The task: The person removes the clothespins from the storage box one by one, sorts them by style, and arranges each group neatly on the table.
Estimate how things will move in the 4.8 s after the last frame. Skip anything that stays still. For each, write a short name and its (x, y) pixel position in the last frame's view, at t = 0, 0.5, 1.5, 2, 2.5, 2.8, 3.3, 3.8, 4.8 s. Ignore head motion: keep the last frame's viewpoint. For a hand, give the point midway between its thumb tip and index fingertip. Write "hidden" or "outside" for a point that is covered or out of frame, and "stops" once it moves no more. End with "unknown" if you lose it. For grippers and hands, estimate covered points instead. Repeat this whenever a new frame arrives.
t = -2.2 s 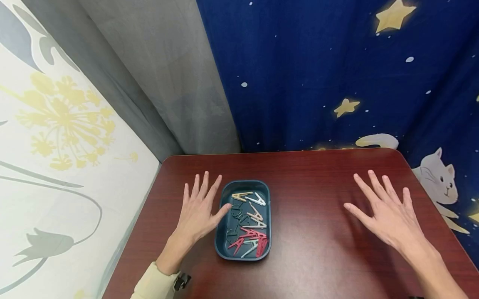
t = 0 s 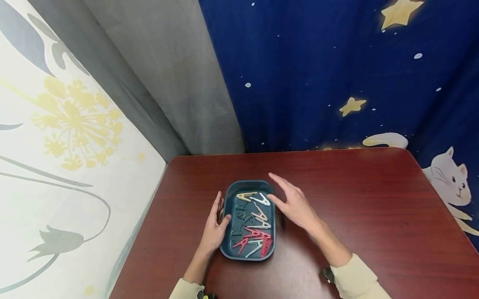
dark green plant clip: (241, 211) (241, 211) (241, 211) (241, 211) (241, 211) (240, 210) (238, 212) (236, 210) (230, 193)
right hand: (264, 185) (245, 189) (234, 197) (234, 200) (234, 203) (234, 205) (234, 207) (232, 204) (231, 188)

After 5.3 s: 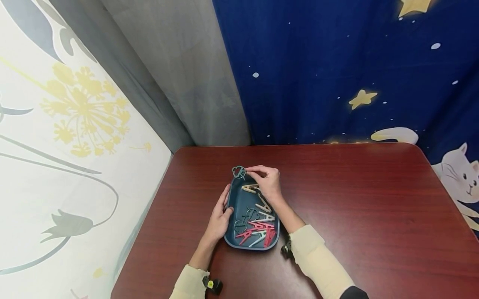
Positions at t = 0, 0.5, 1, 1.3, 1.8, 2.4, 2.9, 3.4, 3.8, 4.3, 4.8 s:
dark green plant clip: (239, 172) (248, 169) (275, 160) (290, 161) (302, 169) (303, 175) stops
right hand: (243, 170) (252, 168) (280, 159) (296, 160) (306, 168) (308, 174) (307, 176) (307, 176) (308, 168) (298, 151) (265, 155)

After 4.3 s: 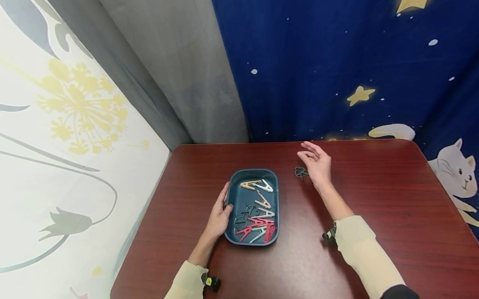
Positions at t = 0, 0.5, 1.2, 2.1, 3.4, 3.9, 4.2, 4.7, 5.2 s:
right hand: (297, 148) (264, 152) (238, 174) (229, 194) (231, 214) stops

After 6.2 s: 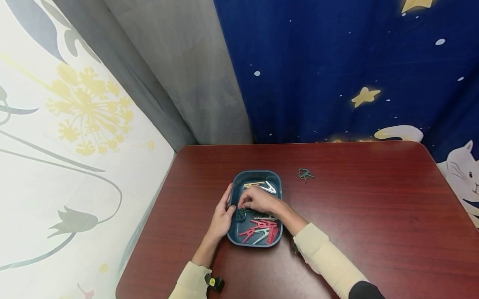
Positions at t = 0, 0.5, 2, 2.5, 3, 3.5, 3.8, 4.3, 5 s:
dark green plant clip: (241, 214) (241, 206) (244, 172) (251, 167) (268, 160) (290, 158) (302, 158) (318, 163) (324, 170)
right hand: (237, 209) (235, 199) (246, 173) (254, 168) (271, 162) (293, 159) (305, 160) (323, 163) (329, 170)

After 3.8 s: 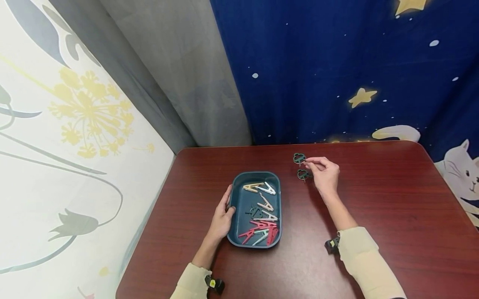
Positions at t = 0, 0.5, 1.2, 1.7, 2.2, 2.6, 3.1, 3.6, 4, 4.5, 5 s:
dark green plant clip: (300, 159) (317, 164) (323, 171) stops
right hand: (303, 160) (321, 163) (327, 170) (328, 173) (329, 175) (329, 175) (332, 162) (316, 139) (288, 138) (253, 161) (237, 179)

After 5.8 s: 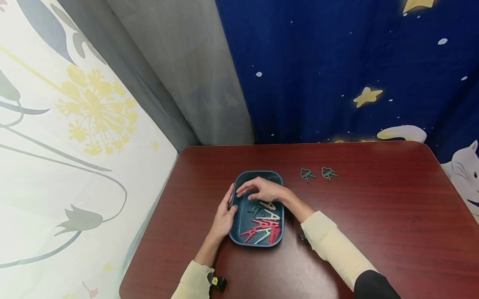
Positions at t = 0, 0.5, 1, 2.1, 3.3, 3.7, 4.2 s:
dark green plant clip: (255, 210) (255, 210) (255, 210) (251, 212) (244, 208) (245, 201) (243, 185)
right hand: (238, 196) (239, 206) (241, 210) (243, 211) (239, 201) (239, 194) (242, 181)

